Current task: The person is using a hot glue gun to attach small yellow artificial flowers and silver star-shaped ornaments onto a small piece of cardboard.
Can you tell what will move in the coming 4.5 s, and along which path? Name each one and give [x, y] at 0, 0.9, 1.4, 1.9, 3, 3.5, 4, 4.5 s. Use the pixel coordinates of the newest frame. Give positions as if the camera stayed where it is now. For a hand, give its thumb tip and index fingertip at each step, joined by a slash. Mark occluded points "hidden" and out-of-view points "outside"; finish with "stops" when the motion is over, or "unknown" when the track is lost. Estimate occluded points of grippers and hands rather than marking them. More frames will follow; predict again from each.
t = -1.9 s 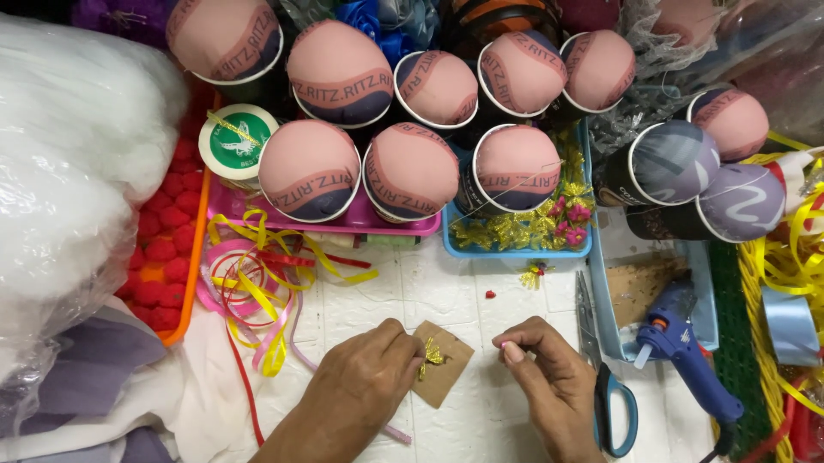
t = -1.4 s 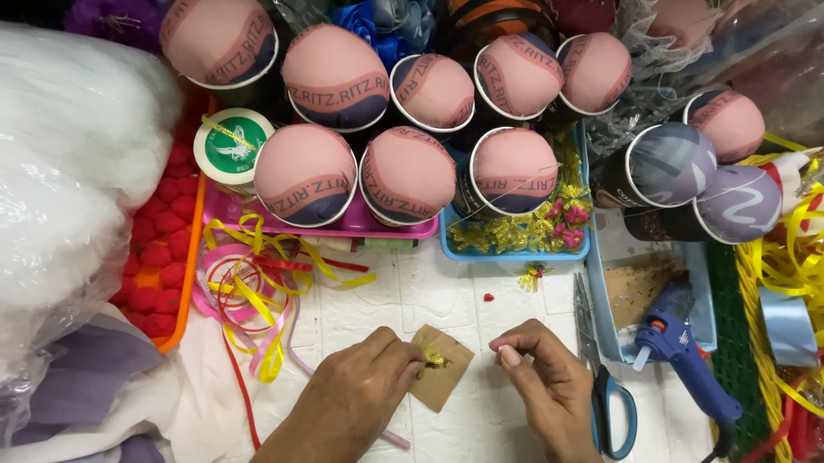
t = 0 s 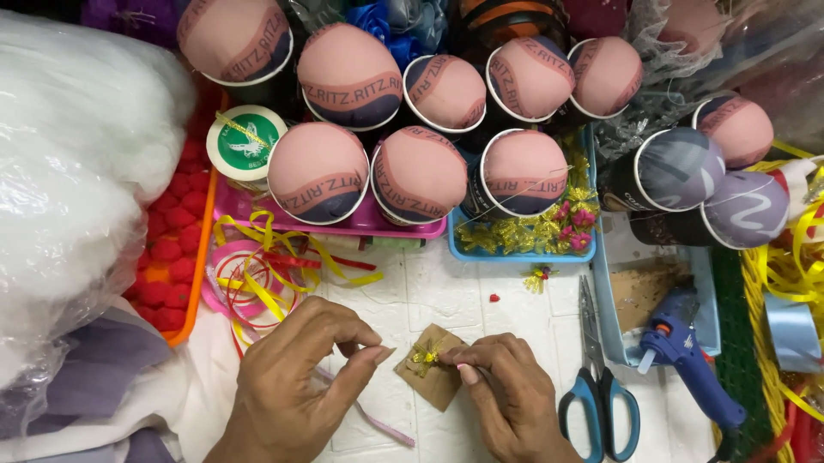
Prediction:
gold tinsel bow: [425, 356] [432, 354] [435, 360] [438, 361] hidden [447, 367] [434, 354] [434, 354]
left hand: [381, 346]/[372, 347] [422, 386]/[406, 352] [417, 370]/[398, 390] [425, 394]/[400, 357] [431, 380]/[451, 366] [424, 365]/[441, 345] [354, 338]/[362, 303] [357, 403]/[348, 406]
right hand: [471, 366]/[453, 360] [475, 359]/[458, 357] [476, 357]/[460, 356] [476, 355]/[461, 353] [506, 349]/[489, 344] [500, 375]/[480, 369] [464, 384]/[453, 369] [472, 386]/[460, 376]

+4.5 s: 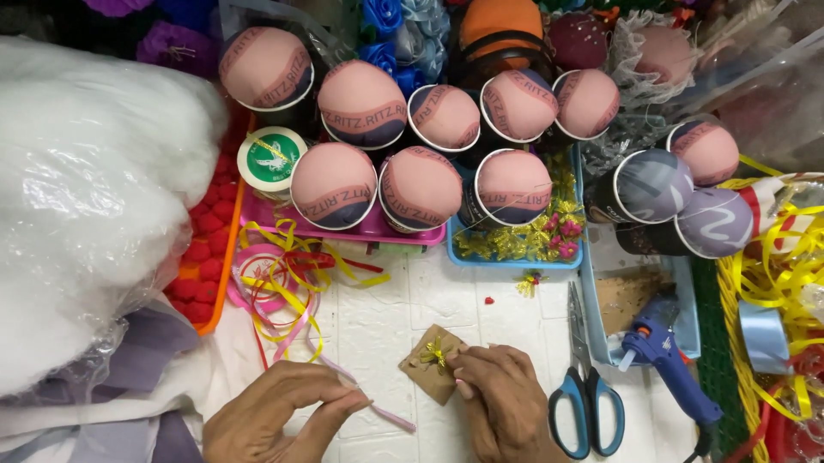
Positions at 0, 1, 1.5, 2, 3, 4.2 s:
gold tinsel bow: [434, 352] [448, 360] [451, 378] [456, 389] [445, 362] [446, 356]
small pink gem: hidden hidden hidden hidden [471, 360] [493, 352]
left hand: [365, 386]/[357, 389] [364, 358]/[379, 338] [346, 343]/[358, 318] [341, 324]/[348, 299] [431, 387]/[420, 359] [427, 354]/[433, 338]
right hand: [467, 379]/[456, 370] [488, 371]/[474, 367] [469, 379]/[475, 392] [478, 378]/[467, 373] [481, 362]/[465, 355] [499, 352]/[483, 352]

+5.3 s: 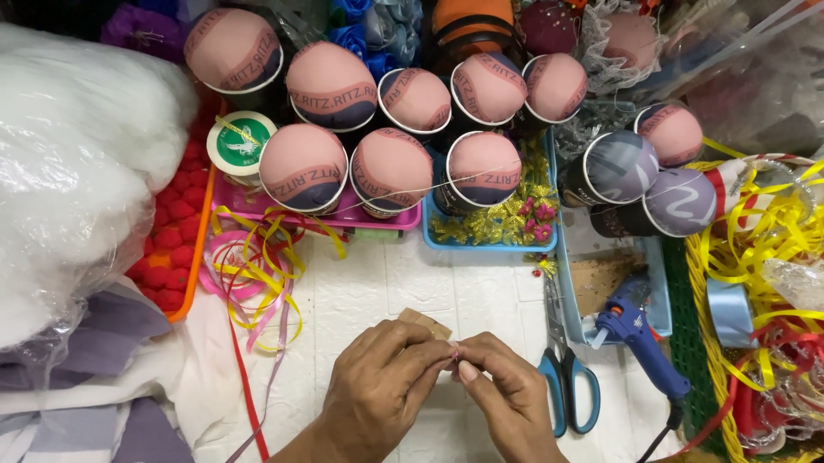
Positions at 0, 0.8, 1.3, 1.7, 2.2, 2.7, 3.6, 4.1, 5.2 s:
small pink gem: [455, 352] [441, 342] [422, 332] [420, 329] [416, 325] [405, 315] [402, 310] [402, 313] [406, 317]
gold bow with red gem: [545, 266] [545, 266] [545, 266] [545, 266] [499, 264] [446, 261] [437, 277] stops
small red gem: [537, 273] [537, 273] [537, 273] [537, 273] [537, 273] [537, 273] [537, 273] [537, 274] [467, 295]
left hand: [443, 354]/[450, 346] [436, 345]/[440, 353] [415, 336]/[418, 343] [411, 333]/[414, 335] [408, 329]/[409, 333] [396, 318]/[400, 320] [394, 314]/[398, 314] [392, 317]/[396, 319] [396, 320]/[402, 322]
right hand: [462, 366]/[442, 355] [494, 383]/[476, 357] [640, 388]/[671, 354] [605, 345]/[602, 319] [547, 297]/[537, 268] [468, 314]/[449, 270] [474, 322]/[455, 293] [548, 283]/[553, 277] [635, 341]/[635, 326]

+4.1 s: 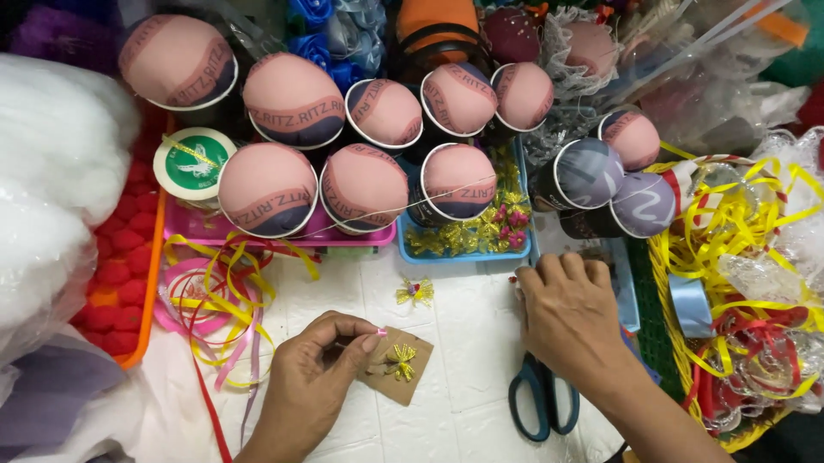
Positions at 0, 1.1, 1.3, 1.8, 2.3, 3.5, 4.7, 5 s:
small pink gem: [381, 332] [385, 335] [393, 342] [396, 347] [402, 353] stops
blue hot glue gun: [614, 331] [614, 331] [610, 331] [619, 329] [540, 386] [513, 392] [511, 386] [514, 385]
small red gem: [512, 279] [446, 306] stops
left hand: [372, 337]/[375, 338] [376, 340]/[381, 340] [385, 345]/[391, 347] [392, 351]/[396, 352] [395, 355]/[403, 360] stops
right hand: [524, 289]/[529, 282] [609, 342]/[609, 327] [616, 359]/[631, 329] [617, 355]/[641, 324] [566, 389]/[544, 392] [512, 414]/[517, 403] [516, 418]/[517, 405] [517, 414]/[514, 399]

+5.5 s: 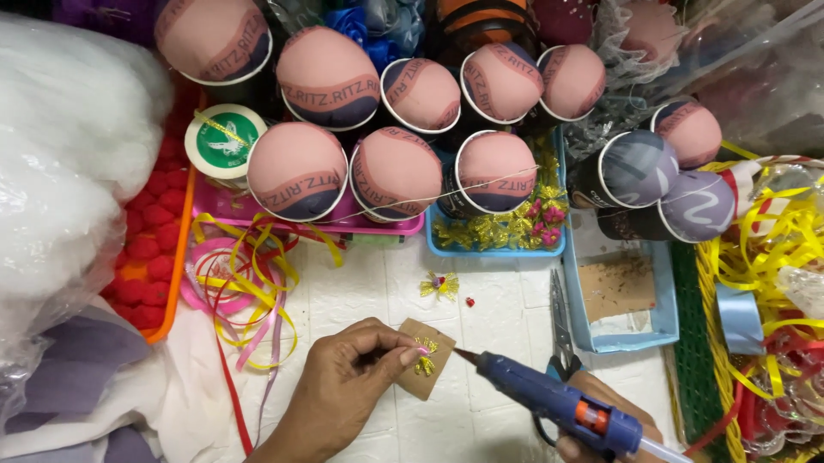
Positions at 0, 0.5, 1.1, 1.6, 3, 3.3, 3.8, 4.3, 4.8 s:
blue hot glue gun: [556, 401] [647, 344] [632, 331] stops
left hand: [415, 352]/[421, 352] [408, 349]/[414, 348] [417, 349]/[412, 351] [397, 353]/[411, 350] [402, 351]/[414, 334] [416, 359]/[420, 348] [419, 362]/[419, 360] [419, 365]/[419, 370] [431, 361]/[417, 383]
right hand: [551, 422]/[568, 434] [651, 371]/[670, 341] [584, 382]/[591, 359] [512, 401]/[511, 389] [509, 401]/[505, 391] [509, 402]/[506, 391] [457, 401]/[438, 372] [450, 395]/[436, 369] [450, 396]/[436, 362]

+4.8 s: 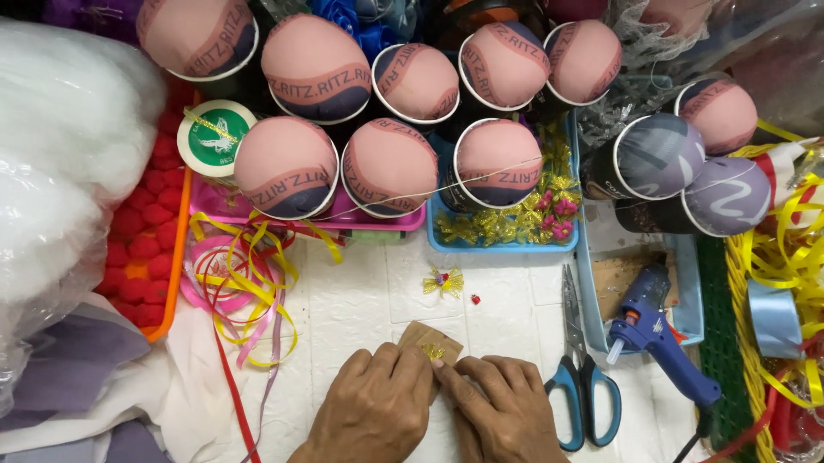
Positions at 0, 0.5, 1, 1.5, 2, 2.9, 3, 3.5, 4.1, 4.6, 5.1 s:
left hand: [431, 362]/[418, 384] [414, 363]/[414, 371] [414, 361]/[410, 374] [413, 363]/[414, 363] [416, 363]/[415, 362] [430, 355]/[414, 357] [427, 355]/[417, 353] [416, 354]/[415, 356] [419, 360]/[416, 349] [418, 361]/[420, 339] [409, 352]/[415, 334]

